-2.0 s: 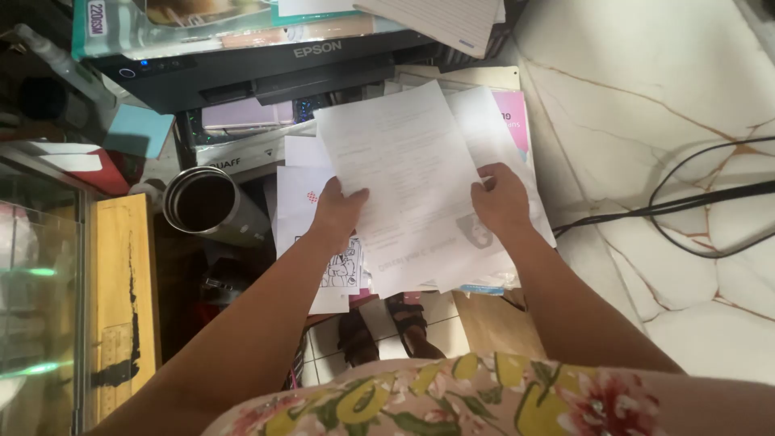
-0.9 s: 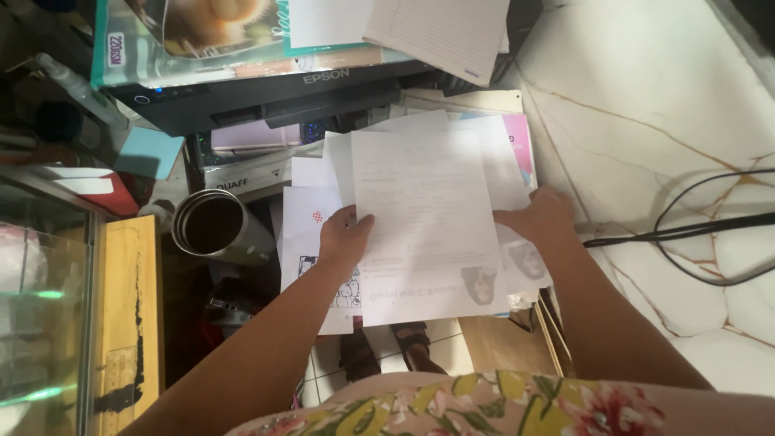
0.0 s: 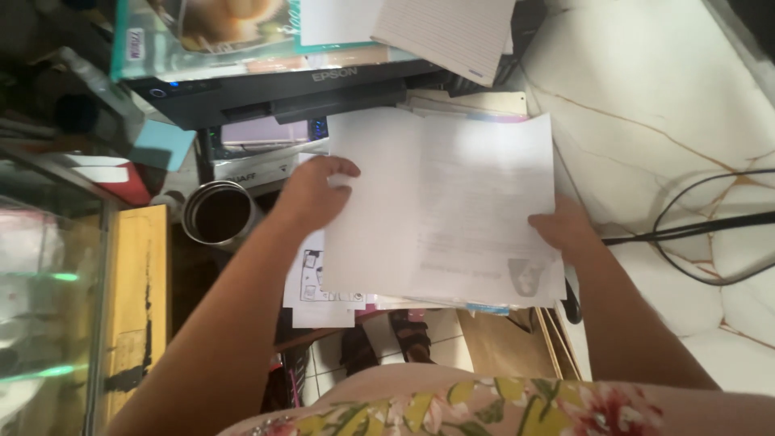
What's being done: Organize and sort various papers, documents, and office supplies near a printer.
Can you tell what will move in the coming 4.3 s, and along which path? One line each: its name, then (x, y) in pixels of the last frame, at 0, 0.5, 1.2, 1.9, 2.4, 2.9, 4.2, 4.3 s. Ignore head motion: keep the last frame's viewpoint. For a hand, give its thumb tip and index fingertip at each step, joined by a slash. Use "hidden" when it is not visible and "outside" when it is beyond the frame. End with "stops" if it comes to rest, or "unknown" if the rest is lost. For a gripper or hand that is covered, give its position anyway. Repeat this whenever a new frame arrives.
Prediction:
printed sheets with portrait photo: (487, 210) (472, 209) (464, 218) (468, 236) (452, 261) (374, 169) (408, 211) (389, 216)
blank white sheet: (375, 206) (307, 208) outside outside stops
left hand: (344, 191)/(354, 174) (271, 181)/(297, 160) outside (430, 50)/outside (445, 173)/(426, 180) (257, 44)/(266, 53) (342, 164)/(331, 171) (326, 157)/(339, 165)
right hand: (528, 219)/(528, 203) (520, 217)/(519, 202) (513, 216)/(510, 200) (512, 208)/(507, 186) (461, 169)/(456, 180) (504, 177)/(501, 184) (452, 149)/(435, 158) (459, 149)/(450, 159)

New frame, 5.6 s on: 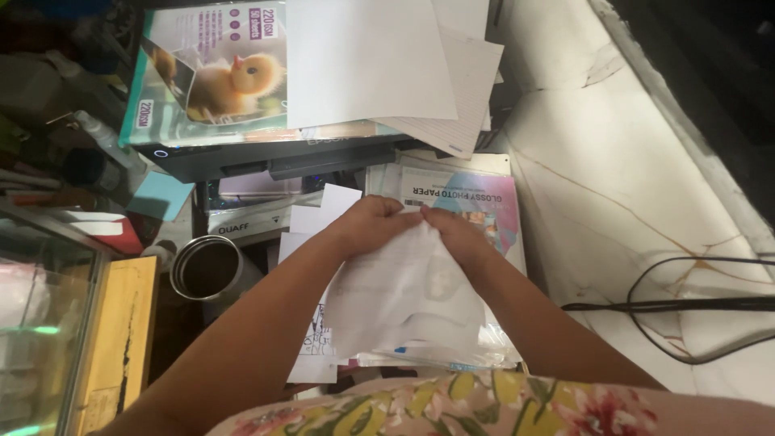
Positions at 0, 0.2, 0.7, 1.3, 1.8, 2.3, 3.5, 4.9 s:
printed sheets with portrait photo: (406, 288) (407, 286) (403, 245) (397, 231) (400, 254) (434, 320) outside hidden
left hand: (417, 218)/(410, 230) (415, 212)/(407, 228) (360, 174)/(349, 202) (326, 171)/(324, 199) (331, 184)/(388, 219) (412, 293)/(411, 254) outside unknown
right hand: (425, 207)/(412, 219) (426, 206)/(411, 207) (483, 194)/(470, 199) (474, 192)/(451, 199) (458, 210)/(464, 212) (474, 302)/(468, 287) outside unknown

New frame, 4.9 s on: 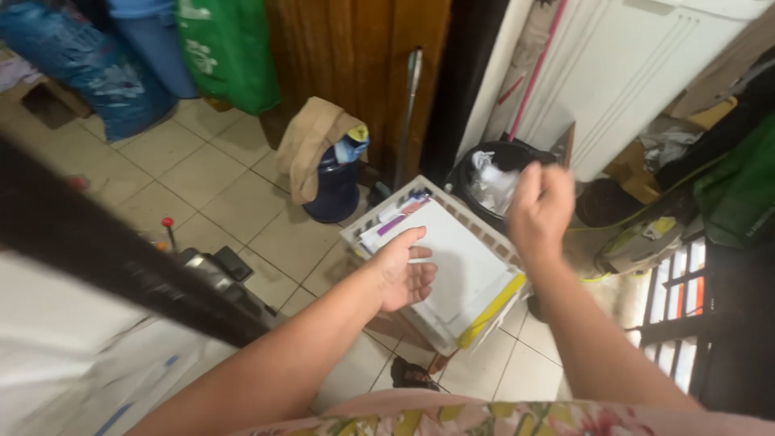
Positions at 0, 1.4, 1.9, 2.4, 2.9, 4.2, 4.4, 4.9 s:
left hand: (422, 231)/(432, 253) (325, 321)/(329, 333) outside unknown
right hand: (531, 168)/(531, 191) (350, 350)/(346, 338) outside unknown

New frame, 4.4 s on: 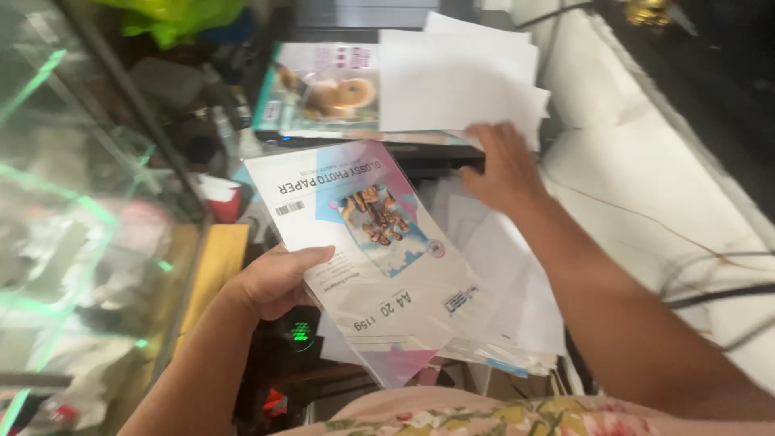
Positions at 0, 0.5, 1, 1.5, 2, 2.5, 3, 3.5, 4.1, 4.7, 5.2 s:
blank white sheet: (446, 81) (451, 82) (487, 61) (474, 91) (452, 79) (471, 66) (497, 25) (490, 38) (491, 44) (499, 108) (499, 108)
pink and blue glossy photo paper pack: (363, 254) (349, 272) (345, 229) (339, 175) (353, 189) (351, 174) (382, 108) (391, 87) (390, 87) (390, 99) (390, 99)
small stack of lined paper: (524, 111) (524, 111) (528, 116) (533, 121) (514, 85) (516, 75) (514, 55) (516, 58) (515, 60) (583, 127) (583, 127)
narrow white paper strip: (496, 272) (496, 272) (496, 272) (496, 272) (496, 272) (496, 272) (496, 272) (496, 272) (496, 272) (512, 265) (526, 259)
left hand: (329, 250)/(343, 250) (304, 270)/(322, 265) (300, 239)/(314, 227) (302, 192)/(316, 188) (309, 198)/(320, 191) (310, 187)/(326, 182) (371, 118)/(371, 119) (378, 108)/(362, 100) (381, 108)/(360, 127) (463, 263)/(461, 266) (492, 281)/(467, 266)
right hand: (465, 173)/(470, 132) (495, 147)/(470, 115) (573, 143)/(563, 106) (564, 150)/(552, 119) (494, 141)/(489, 109) (518, 120)/(505, 95) (541, 90)/(541, 74) (536, 97)/(536, 87) (528, 99)/(524, 85) (554, 214)/(559, 228) (521, 265)/(527, 265)

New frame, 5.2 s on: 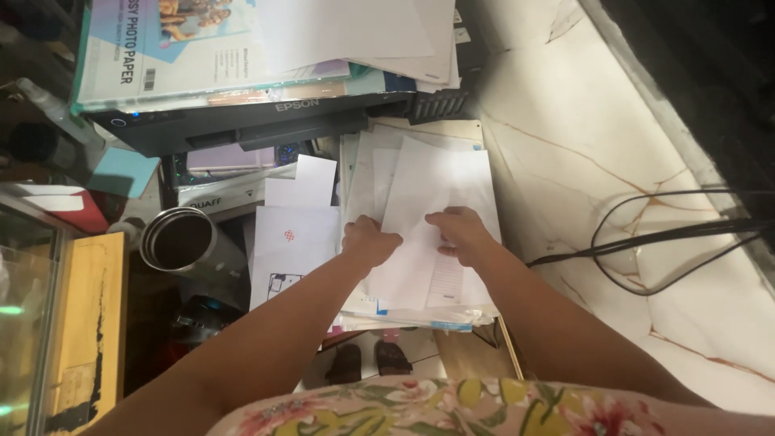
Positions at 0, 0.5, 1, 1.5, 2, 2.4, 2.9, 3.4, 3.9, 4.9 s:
narrow white paper strip: (414, 224) (280, 240) (273, 263) (240, 286) stops
single lined note sheet: (448, 272) (448, 272) (413, 243) (388, 243) (351, 227) (356, 195) (365, 31) (383, 26) stops
large white sheet: (466, 194) (466, 194) (466, 194) (466, 194) (466, 194) (466, 194) (466, 194) (466, 194) (433, 228) (364, 229)
left hand: (399, 242)/(374, 229) (274, 265)/(250, 250) (280, 289)/(275, 257) (337, 244)/(327, 240) (325, 238)/(320, 209) (317, 210)/(314, 177) (313, 135)/(309, 121) (371, 220)/(371, 225) (399, 228)/(391, 234) (315, 237)/(317, 225)
right hand: (427, 218)/(438, 214) (455, 233)/(485, 220) (424, 250)/(464, 230) (406, 248)/(442, 223) (385, 236)/(404, 216) (397, 236)/(380, 225) (422, 78)/(413, 75) (455, 111)/(470, 114) (463, 241)/(496, 218) (428, 228)/(418, 216)

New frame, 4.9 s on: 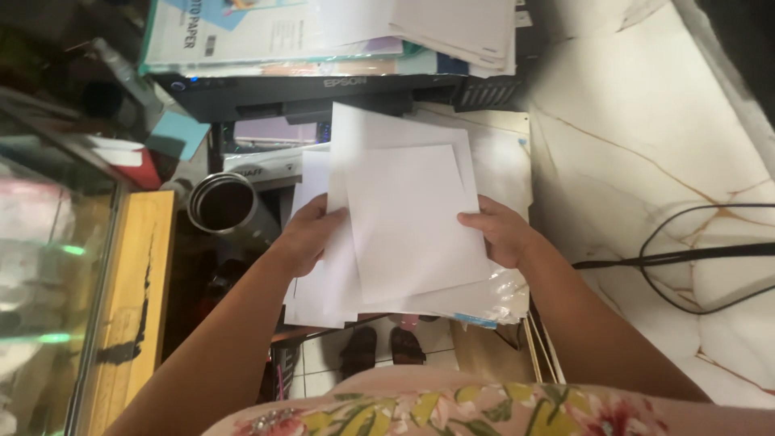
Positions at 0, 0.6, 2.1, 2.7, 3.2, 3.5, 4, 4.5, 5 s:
large white sheet: (400, 200) (293, 225) (493, 173) hidden hidden hidden hidden hidden hidden
small white sheet: (415, 223) (436, 207) (470, 240) (470, 240) (470, 240) (470, 240) (470, 240) (470, 240) (481, 219)
left hand: (345, 212)/(348, 200) (252, 220)/(263, 204) (392, 151)/(391, 123) (401, 122)/(403, 89) unknown
right hand: (460, 216)/(451, 203) (477, 211)/(480, 202) (504, 173)/(514, 138) (558, 173)/(552, 152) outside unknown

